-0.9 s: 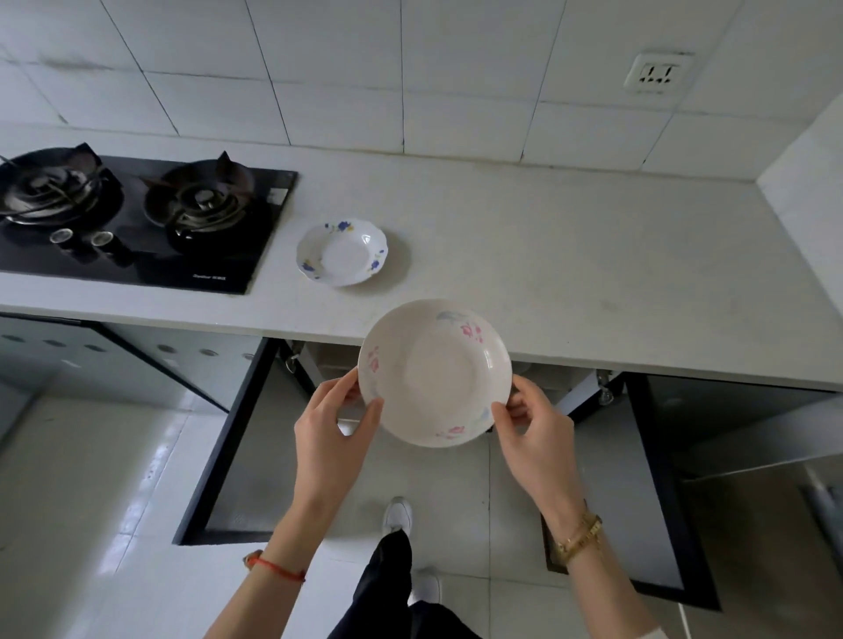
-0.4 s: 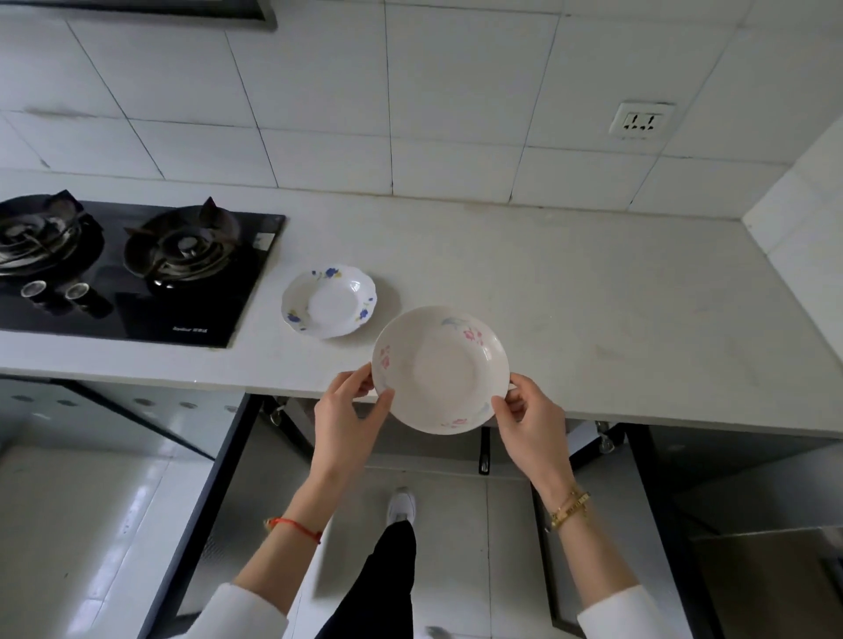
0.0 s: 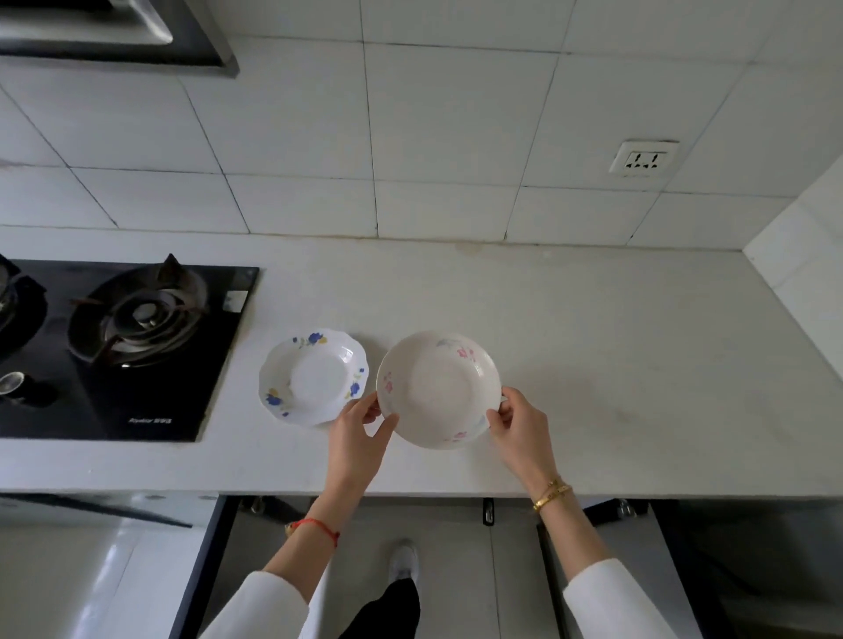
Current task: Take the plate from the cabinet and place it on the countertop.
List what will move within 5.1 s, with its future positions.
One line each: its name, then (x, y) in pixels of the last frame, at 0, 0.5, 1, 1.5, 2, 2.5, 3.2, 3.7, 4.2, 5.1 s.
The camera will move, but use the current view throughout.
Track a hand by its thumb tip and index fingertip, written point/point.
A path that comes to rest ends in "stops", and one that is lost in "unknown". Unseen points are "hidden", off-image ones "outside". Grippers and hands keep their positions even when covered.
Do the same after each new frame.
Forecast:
left hand: (396, 416)/(391, 397) (394, 402)/(389, 386) (394, 404)/(386, 388) (381, 385)/(368, 366) (402, 397)/(393, 367) (479, 524)/(464, 477) outside/(503, 599) (488, 567)/(480, 538) (460, 509)/(456, 490) (465, 453)/(463, 445)
right hand: (492, 411)/(490, 401) (472, 395)/(474, 383) (468, 397)/(468, 384) (467, 383)/(490, 366) (514, 395)/(534, 364) (622, 523)/(636, 471) (663, 636)/(668, 582) (573, 565)/(579, 536) (529, 507)/(538, 488) (526, 455)/(537, 442)

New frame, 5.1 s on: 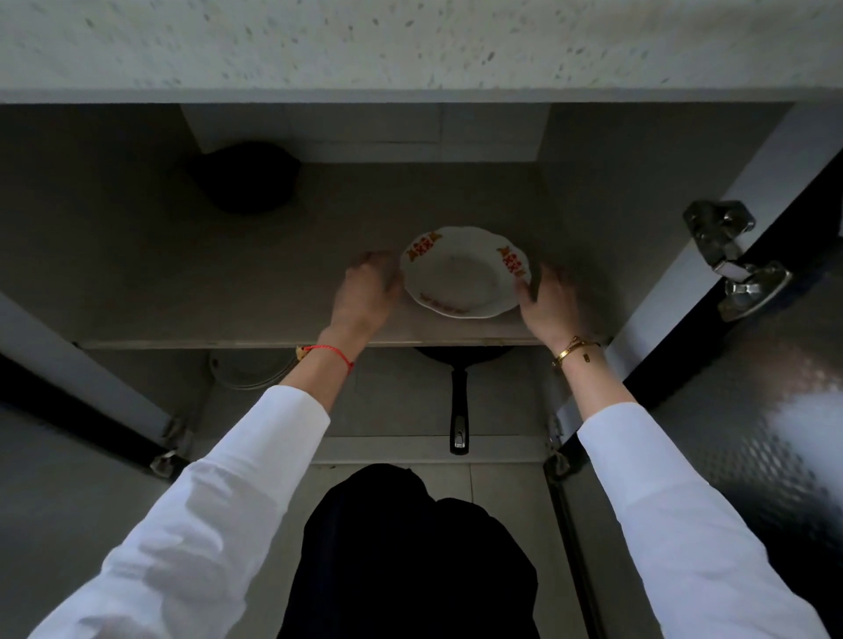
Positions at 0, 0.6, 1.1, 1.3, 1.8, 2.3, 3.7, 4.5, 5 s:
scalloped plate with red and orange pattern: (465, 271) (465, 271) (448, 300) (437, 320) (407, 377) (400, 352) hidden outside outside
left hand: (397, 276)/(396, 270) (411, 288)/(403, 296) (387, 318)/(386, 312) (370, 340)/(371, 323) (336, 391)/(326, 360) (336, 385)/(324, 351) unknown
right hand: (517, 278)/(538, 264) (521, 286)/(521, 290) (512, 314)/(506, 308) (506, 330)/(501, 316) (491, 378)/(487, 352) (493, 375)/(493, 348) unknown

